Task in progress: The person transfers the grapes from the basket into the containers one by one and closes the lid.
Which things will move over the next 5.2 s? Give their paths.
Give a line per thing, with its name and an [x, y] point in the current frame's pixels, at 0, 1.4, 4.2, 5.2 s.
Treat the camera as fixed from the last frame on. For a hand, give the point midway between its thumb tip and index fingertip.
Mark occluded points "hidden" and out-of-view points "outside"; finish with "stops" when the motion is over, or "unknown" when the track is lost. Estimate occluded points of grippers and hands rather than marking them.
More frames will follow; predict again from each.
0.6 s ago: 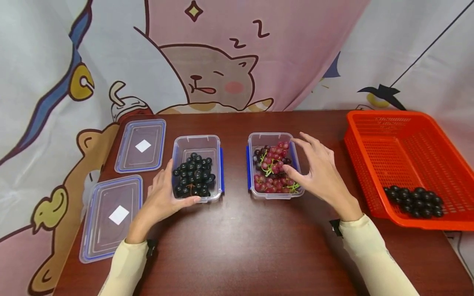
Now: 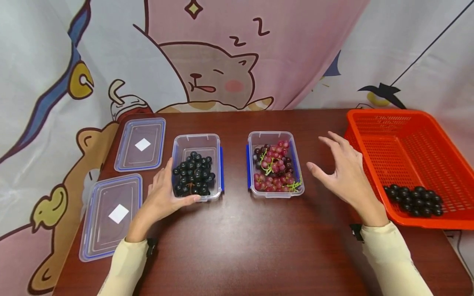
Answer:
bunch of black grapes: [415, 200] [415, 200] [410, 189] [413, 165]
right hand: [319, 151] [382, 156] [414, 190] [420, 162]

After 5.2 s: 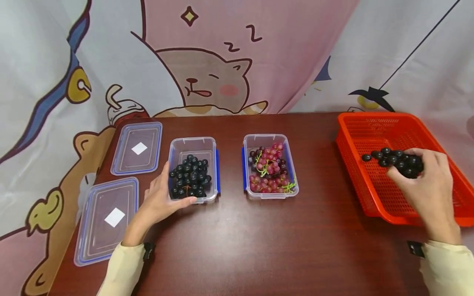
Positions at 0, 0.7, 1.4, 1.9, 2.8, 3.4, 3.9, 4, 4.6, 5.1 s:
bunch of black grapes: [397, 162] [368, 153] [327, 145] [298, 143] [252, 146] [224, 146] [210, 147] [206, 147] [195, 150] [189, 153]
right hand: [408, 162] [375, 152] [335, 144] [307, 140] [259, 144] [231, 144] [216, 144] [213, 144] [202, 146] [193, 149]

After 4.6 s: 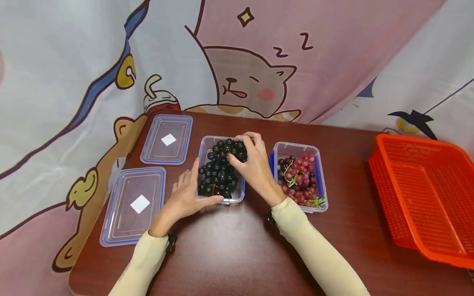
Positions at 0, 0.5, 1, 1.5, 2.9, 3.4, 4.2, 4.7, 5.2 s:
bunch of black grapes: [230, 150] [221, 152] stops
right hand: [237, 148] [227, 149] [227, 143] [228, 149] [224, 154] [209, 162] [207, 166] [216, 163] [234, 174]

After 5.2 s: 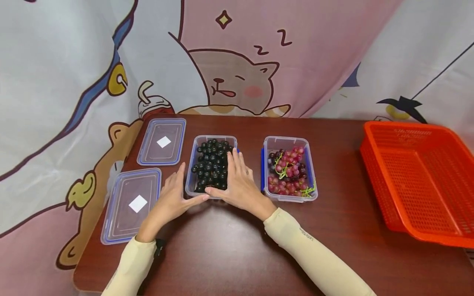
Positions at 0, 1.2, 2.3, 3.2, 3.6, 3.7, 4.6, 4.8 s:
clear lid with blue rim: [133, 205] [133, 205] [134, 205] [145, 203] [146, 202] [145, 202] [163, 178] [170, 174]
left hand: [199, 179] [155, 188] [126, 198] [123, 193] [123, 192] [124, 190] [144, 165] [151, 161]

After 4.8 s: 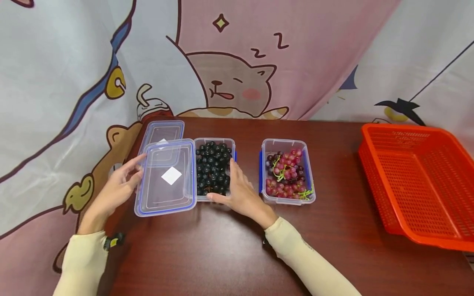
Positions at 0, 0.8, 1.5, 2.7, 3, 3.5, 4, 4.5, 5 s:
clear lid with blue rim: [167, 177] [185, 170] [197, 168] [206, 140] [204, 152] [208, 164] [210, 166] stops
left hand: [148, 164] [170, 156] [182, 153] [185, 140] [182, 143] [192, 159] [196, 161] stops
right hand: [225, 175] [230, 171] [233, 161] [241, 148] [239, 150] [229, 160] [232, 161] stops

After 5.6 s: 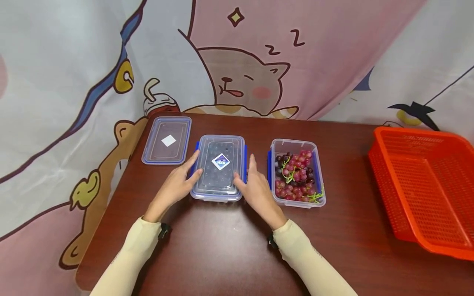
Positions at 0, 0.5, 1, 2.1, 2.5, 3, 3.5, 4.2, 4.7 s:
left hand: [204, 160] [203, 162] [197, 160] [159, 149] [156, 150] [156, 150] [154, 153] stops
right hand: [247, 164] [245, 177] [251, 171] [288, 180] [303, 183] [314, 184] stops

